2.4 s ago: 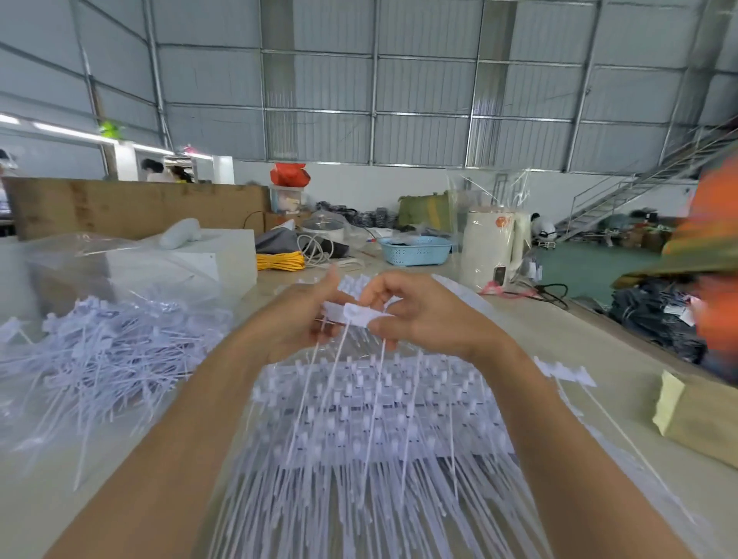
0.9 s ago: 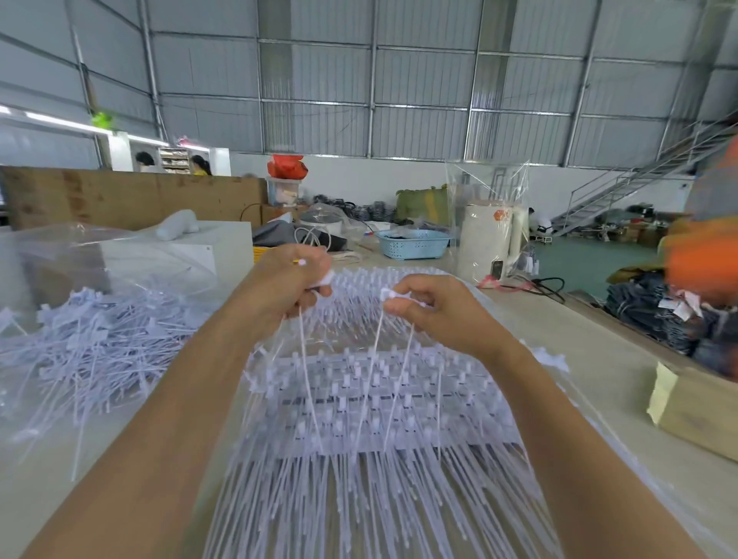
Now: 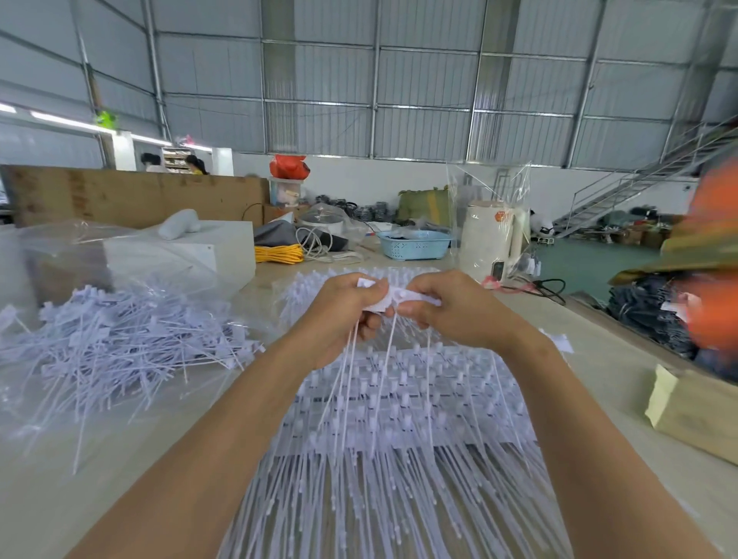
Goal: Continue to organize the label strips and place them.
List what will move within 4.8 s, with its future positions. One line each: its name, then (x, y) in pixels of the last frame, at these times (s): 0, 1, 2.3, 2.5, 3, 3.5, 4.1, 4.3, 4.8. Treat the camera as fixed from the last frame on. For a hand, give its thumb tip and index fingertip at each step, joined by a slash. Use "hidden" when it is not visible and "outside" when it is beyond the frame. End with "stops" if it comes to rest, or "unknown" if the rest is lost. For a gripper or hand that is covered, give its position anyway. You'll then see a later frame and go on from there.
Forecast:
white label strip with strings: (409, 296) (398, 299) (418, 283) (420, 283) (423, 289) (434, 280) (419, 299) (422, 292) (496, 258)
small bunch of white string tags: (364, 286) (323, 339) hidden hidden hidden hidden hidden hidden hidden
small bunch of white string tags: hidden hidden hidden hidden hidden hidden (355, 333) (352, 327) (385, 341)
left hand: (387, 281)/(389, 290) (387, 281)/(381, 305) (135, 308)/(137, 279) (162, 308)/(132, 261) (394, 240)/(367, 271) (404, 263)/(405, 274) (401, 287)/(399, 296) (407, 288)/(395, 298) (404, 337)/(391, 344)
right hand: (396, 304)/(414, 318) (380, 298)/(382, 311) (391, 290)/(415, 308) (391, 287)/(412, 306) (404, 296)/(406, 301) (407, 288)/(430, 299) (399, 303)/(403, 308) (399, 299)/(403, 308) (472, 269)/(478, 283)

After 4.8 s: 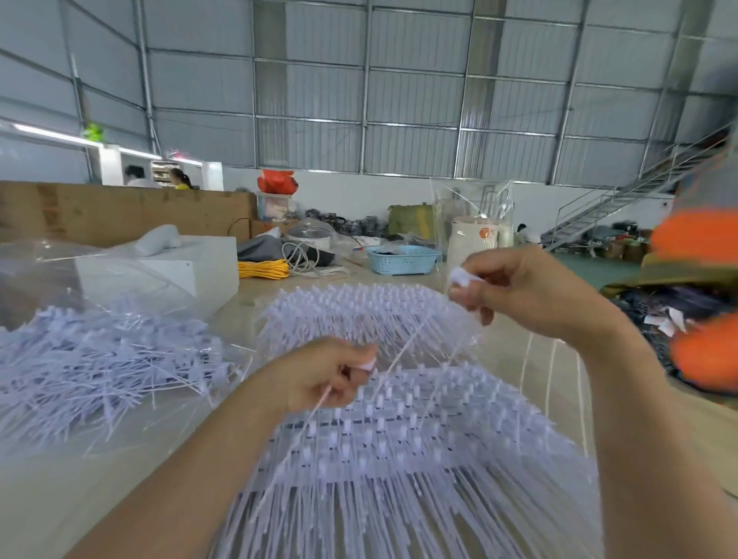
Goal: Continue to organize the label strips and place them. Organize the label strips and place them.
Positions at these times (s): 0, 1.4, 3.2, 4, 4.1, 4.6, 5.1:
white label strip with strings: (470, 280) (387, 330) (393, 305) (401, 315) (399, 315) (399, 313) (391, 333)
small bunch of white string tags: (362, 364) (349, 316) hidden hidden hidden hidden hidden
left hand: (382, 360)/(367, 368) (378, 304)/(377, 327) (152, 338)/(157, 322) (200, 329)/(179, 322) (304, 308)/(265, 322) (387, 305)/(383, 316) (377, 311)/(366, 342)
right hand: (447, 291)/(453, 306) (366, 328)/(394, 348) (359, 311)/(391, 324) (391, 333)/(381, 317) (385, 334)/(378, 317) (374, 333)/(389, 319) (368, 346)/(385, 356)

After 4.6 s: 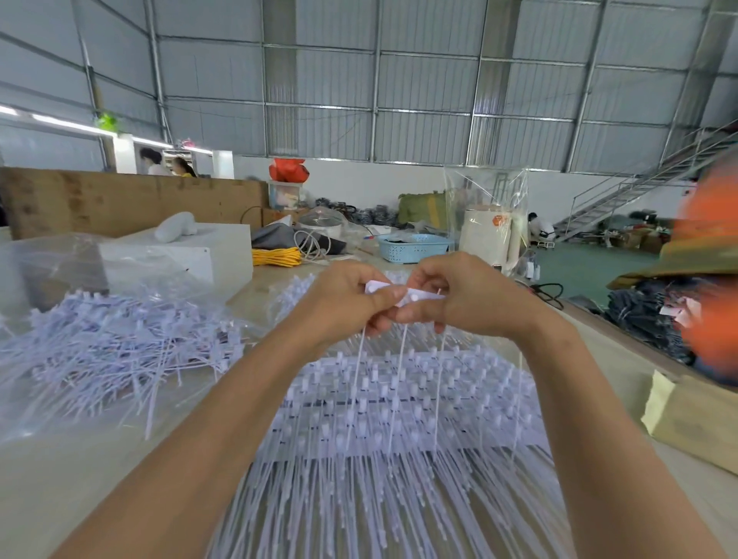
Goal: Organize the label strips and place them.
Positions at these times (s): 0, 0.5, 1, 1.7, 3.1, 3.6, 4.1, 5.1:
white label strip with strings: (415, 296) (407, 316) (526, 205) (389, 313) (408, 270) (422, 216) (372, 319) (386, 340)
small bunch of white string tags: hidden hidden (321, 289) (350, 301) (352, 299) (360, 289) (349, 318) (359, 321)
left hand: (403, 289)/(399, 299) (393, 295)/(383, 324) (328, 275)/(333, 275) (373, 304)/(368, 312) (371, 286)/(368, 300) (373, 287)/(379, 296) (359, 294)/(370, 318) (378, 326)/(367, 350)
right hand: (391, 316)/(405, 302) (384, 328)/(402, 338) (503, 209)/(493, 219) (366, 321)/(390, 322) (382, 277)/(390, 287) (395, 223)/(397, 221) (357, 330)/(365, 318) (381, 342)/(380, 342)

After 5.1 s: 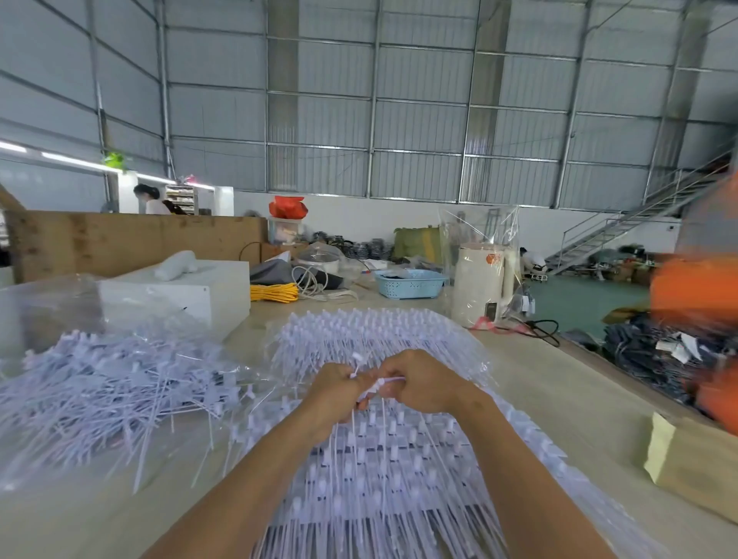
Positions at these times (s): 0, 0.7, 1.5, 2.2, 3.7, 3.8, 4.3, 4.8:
white label strip with strings: (383, 384) (375, 347) (413, 333) (397, 332) (388, 337) (375, 358) (333, 304) hidden
small bunch of white string tags: (356, 364) (337, 336) hidden hidden hidden hidden hidden hidden
left hand: (375, 369)/(364, 394) (367, 344)/(360, 354) (206, 346)/(191, 303) (386, 321)/(366, 343) (376, 302)/(393, 357) (394, 320)/(395, 364) (326, 298)/(327, 320) (170, 364)/(173, 347)
right hand: (378, 386)/(377, 386) (375, 344)/(375, 353) (397, 334)/(409, 341) (399, 337)/(377, 320) (370, 343)/(383, 357) (370, 349)/(371, 361) (357, 324)/(362, 315) (361, 378)/(362, 365)

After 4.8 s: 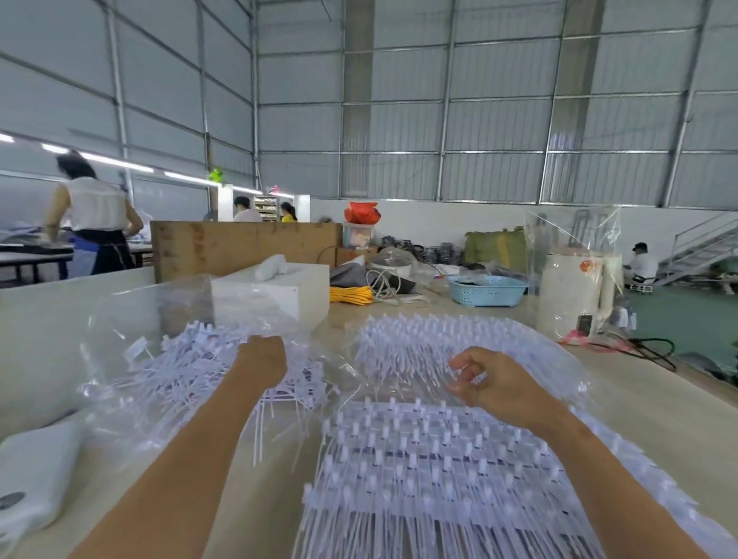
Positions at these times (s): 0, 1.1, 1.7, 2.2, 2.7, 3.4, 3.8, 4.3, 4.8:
white label strip with strings: (427, 413) (429, 412) (429, 414) (476, 313) (494, 413) (556, 420) (560, 421) (559, 420) (546, 421)
small bunch of white string tags: hidden hidden hidden hidden hidden hidden hidden (411, 371) (390, 414)
left hand: (270, 356)/(271, 341) (359, 405)/(357, 418) (358, 391)/(349, 386) (385, 284)/(392, 291) (416, 386)/(409, 395) (436, 359)/(423, 387) (433, 370)/(419, 392) (443, 371)/(428, 393) (439, 383)/(423, 395)
right hand: (447, 385)/(448, 373) (454, 427)/(455, 419) (468, 425)/(461, 418) (526, 328)/(525, 310) (522, 414)/(514, 380) (434, 383)/(447, 398) (432, 394)/(441, 400) (433, 386)/(439, 397) (432, 404)/(438, 409)

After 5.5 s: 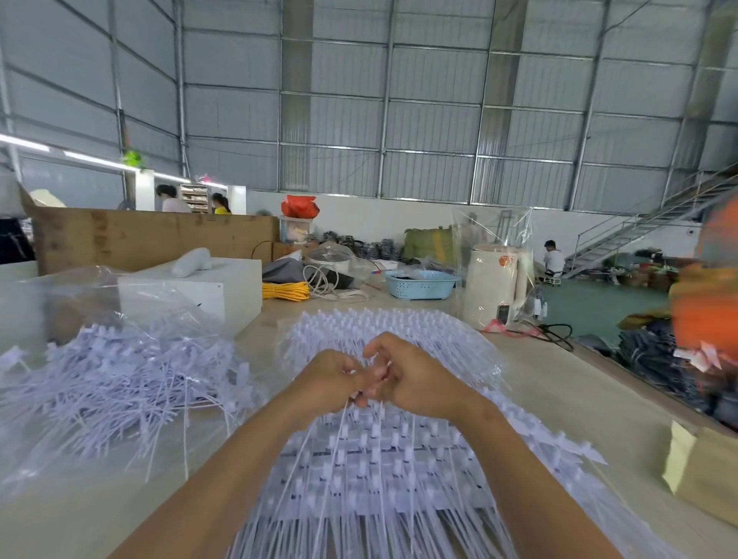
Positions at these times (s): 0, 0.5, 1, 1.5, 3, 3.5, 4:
white label strip with strings: (475, 398) (389, 380) (390, 371) (393, 376) (397, 375) (406, 359) (474, 317)
small bunch of white string tags: (344, 378) (326, 398) (332, 365) (331, 403) (330, 401) (354, 385) (273, 298)
left hand: (388, 360)/(371, 395) (369, 370)/(366, 385) (361, 361)/(357, 373) (383, 348)/(382, 376) (400, 358)/(385, 380) (386, 362)/(391, 382) (310, 276)/(326, 276)
right hand: (365, 384)/(363, 359) (365, 384)/(364, 390) (361, 376)/(367, 375) (378, 380)/(389, 384) (371, 393)/(386, 370) (392, 367)/(389, 372) (443, 321)/(447, 332)

